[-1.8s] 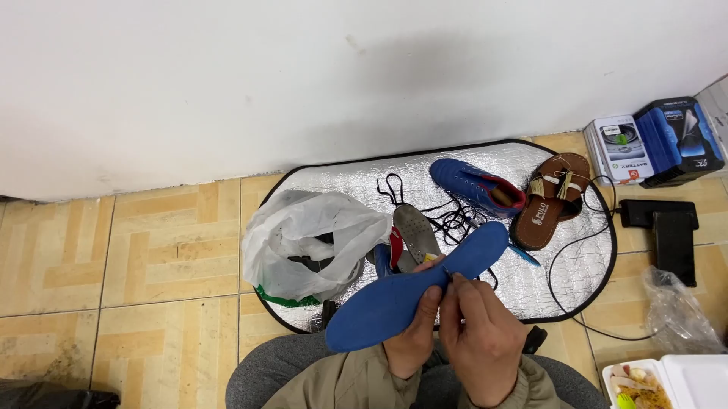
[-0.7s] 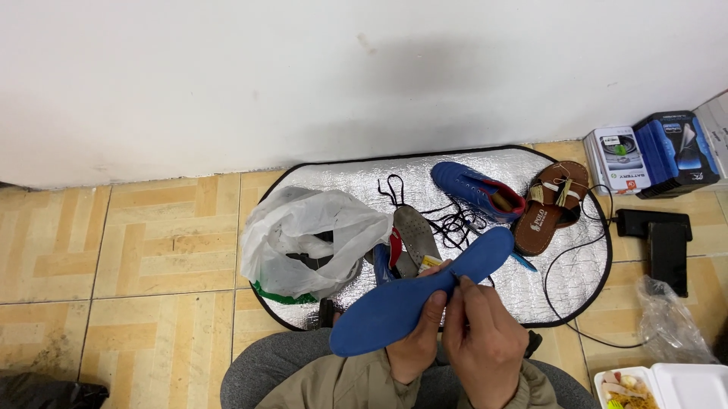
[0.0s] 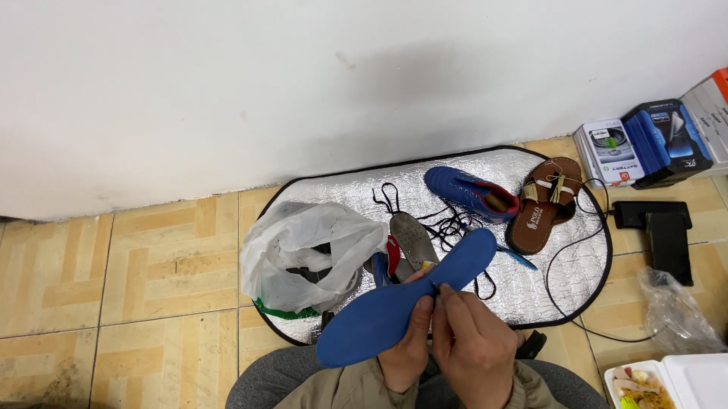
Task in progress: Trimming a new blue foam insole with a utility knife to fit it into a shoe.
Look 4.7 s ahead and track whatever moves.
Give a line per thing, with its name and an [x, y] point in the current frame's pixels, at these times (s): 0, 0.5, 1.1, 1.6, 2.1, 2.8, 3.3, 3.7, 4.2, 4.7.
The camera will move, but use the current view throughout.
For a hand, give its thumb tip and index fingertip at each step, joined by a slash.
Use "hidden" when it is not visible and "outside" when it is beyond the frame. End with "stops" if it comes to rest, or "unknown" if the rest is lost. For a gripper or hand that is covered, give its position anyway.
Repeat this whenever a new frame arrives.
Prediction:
blue foam insole: [404, 300] [407, 303] [407, 304] [406, 302] [406, 303] [407, 302] [407, 307] [405, 304] [400, 300] [440, 319]
wooden-handled thin metal tool: [438, 287] [443, 285] [443, 284] [440, 286] [448, 282] [444, 285] [451, 282] [455, 277] [494, 252] [516, 307]
left hand: [429, 303]/[428, 278] [431, 304]/[430, 279] [430, 306]/[427, 281] [429, 301]/[426, 276] [431, 304]/[432, 281] [430, 302]/[429, 279] [430, 307]/[428, 281] [426, 305]/[423, 281] [419, 302]/[417, 282] [456, 320]/[456, 265]
right hand: [442, 302]/[444, 289] [448, 301]/[452, 286] [447, 300]/[450, 285] [443, 303]/[444, 287] [452, 300]/[454, 286] [450, 299]/[450, 287] [455, 299]/[455, 284] [459, 295]/[458, 285] [497, 265]/[498, 258] [511, 266]/[500, 266]

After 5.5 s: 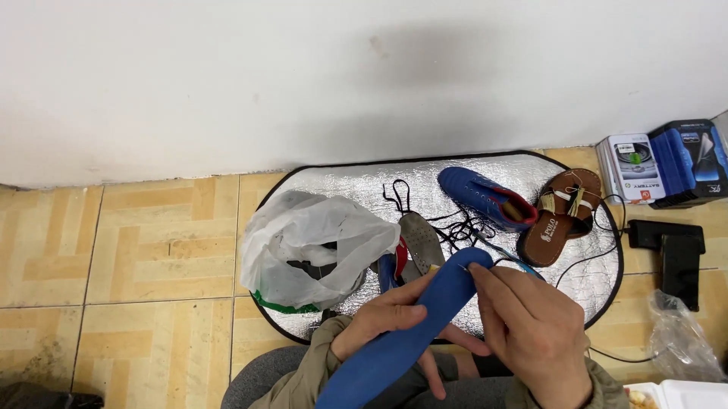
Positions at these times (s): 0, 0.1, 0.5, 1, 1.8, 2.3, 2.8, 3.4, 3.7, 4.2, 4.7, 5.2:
wooden-handled thin metal tool: [469, 268] [459, 269] [456, 276] [459, 278] [454, 281] [470, 267] [468, 272] [484, 264] [482, 267] [470, 275] [455, 283] [480, 276]
left hand: [424, 305]/[465, 268] [424, 302]/[465, 266] [419, 301]/[458, 266] [423, 302]/[461, 268] [424, 301]/[464, 265] [428, 303]/[463, 265] [431, 304]/[465, 264] [436, 312]/[464, 258] [436, 314]/[462, 257] [436, 314]/[460, 259] [432, 311]/[457, 261] [439, 314]/[465, 264]
right hand: [488, 288]/[477, 269] [478, 289]/[468, 272] [472, 295]/[461, 280] [478, 298]/[465, 282] [472, 300]/[456, 283] [483, 287]/[474, 270] [479, 288]/[473, 275] [494, 283]/[490, 266] [492, 285]/[488, 267] [481, 294]/[476, 279] [466, 313]/[457, 287] [492, 296]/[484, 277]

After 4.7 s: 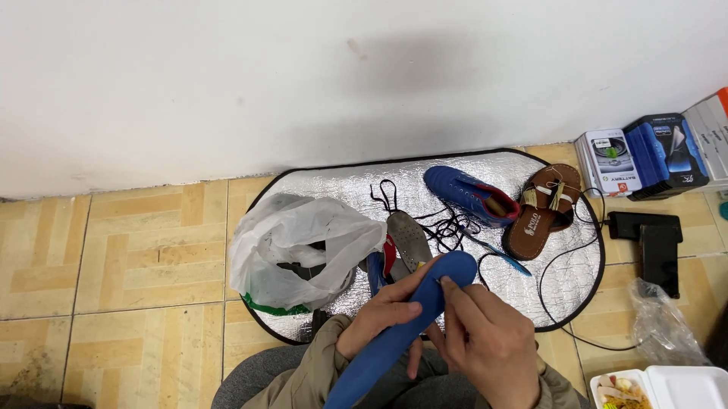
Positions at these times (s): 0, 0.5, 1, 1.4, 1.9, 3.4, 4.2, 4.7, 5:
wooden-handled thin metal tool: [440, 281] [463, 272] [437, 286] [465, 267] [456, 272] stops
right hand: [452, 310]/[442, 284] [476, 292]/[467, 273] [454, 309]/[440, 287] [474, 285]/[471, 277] [462, 287]/[460, 283] [463, 286]/[462, 278] stops

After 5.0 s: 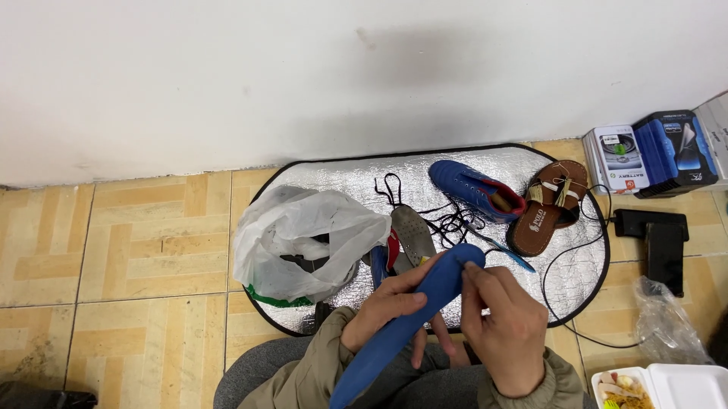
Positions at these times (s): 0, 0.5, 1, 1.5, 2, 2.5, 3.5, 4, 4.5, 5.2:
blue foam insole: [407, 322] [410, 324] [410, 326] [411, 329] [412, 324] [410, 324] [397, 302] [397, 296] [395, 297] [396, 306]
wooden-handled thin metal tool: [463, 266] [455, 272] [457, 274] [459, 274] [462, 266] [451, 277] [507, 284] [514, 269] [503, 278] [498, 301]
left hand: [424, 299]/[451, 253] [427, 300]/[453, 255] [428, 303]/[453, 257] [428, 307]/[456, 260] [428, 301]/[453, 253] [425, 299]/[449, 252] [401, 275]/[432, 229] [396, 282]/[432, 230] [394, 282]/[420, 238] [399, 289]/[438, 241]
right hand: [470, 280]/[468, 269] [466, 287]/[462, 279] [466, 291]/[463, 280] [469, 291]/[465, 282] [473, 282]/[468, 270] [464, 292]/[456, 281] [497, 281]/[491, 268] [482, 279]/[463, 268] [469, 295]/[450, 271] [475, 318]/[450, 294]

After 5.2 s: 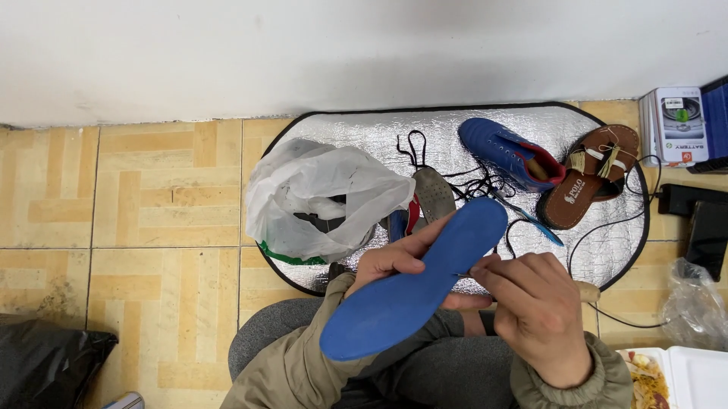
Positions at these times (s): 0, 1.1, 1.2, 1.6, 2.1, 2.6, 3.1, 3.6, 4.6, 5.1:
blue foam insole: [415, 284] [422, 288] [422, 284] [429, 291] [429, 293] [461, 305] [457, 292] [461, 287] [459, 283] [457, 282]
wooden-handled thin metal tool: [530, 285] [533, 290] [537, 282] [521, 292] [525, 284] [523, 222] [573, 287] [498, 268] [536, 303] [523, 307]
left hand: [421, 268]/[466, 216] [423, 272]/[467, 210] [422, 268]/[460, 217] [428, 280]/[476, 218] [445, 297]/[454, 245] [442, 282]/[509, 252] [415, 278]/[485, 251] [418, 289]/[487, 240] [421, 294]/[482, 234] [422, 298]/[482, 236]
right hand: [501, 301]/[475, 274] [505, 296]/[479, 279] [510, 281]/[492, 254] [461, 292]/[471, 270] [495, 275]/[480, 250] [535, 237]/[529, 221] [521, 291]/[514, 269] [521, 294]/[506, 268] [512, 294]/[500, 267] [496, 297]/[488, 275]

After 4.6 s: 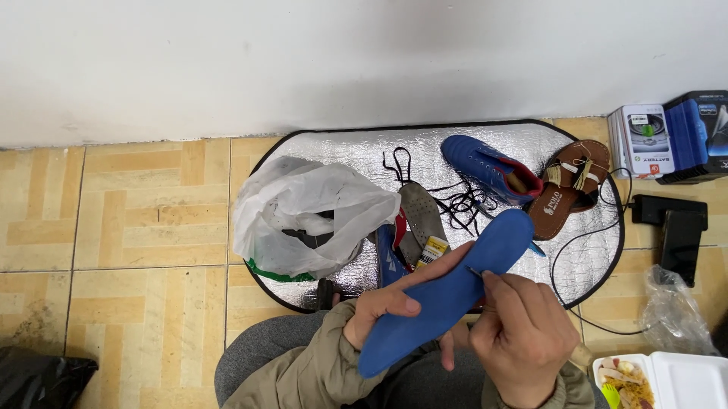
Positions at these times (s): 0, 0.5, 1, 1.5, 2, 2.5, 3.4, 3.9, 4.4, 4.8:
wooden-handled thin metal tool: [523, 312] [511, 317] [512, 322] [510, 320] [532, 305] [517, 320] [532, 310] [541, 311] [539, 306] [542, 304]
right hand: [500, 304]/[488, 278] [485, 308]/[477, 286] [482, 314]/[477, 281] [477, 313]/[468, 284] [509, 295]/[497, 266] [491, 307]/[480, 279] [502, 299]/[490, 270] [514, 295]/[507, 266] [510, 288]/[501, 268] [512, 288]/[506, 264]

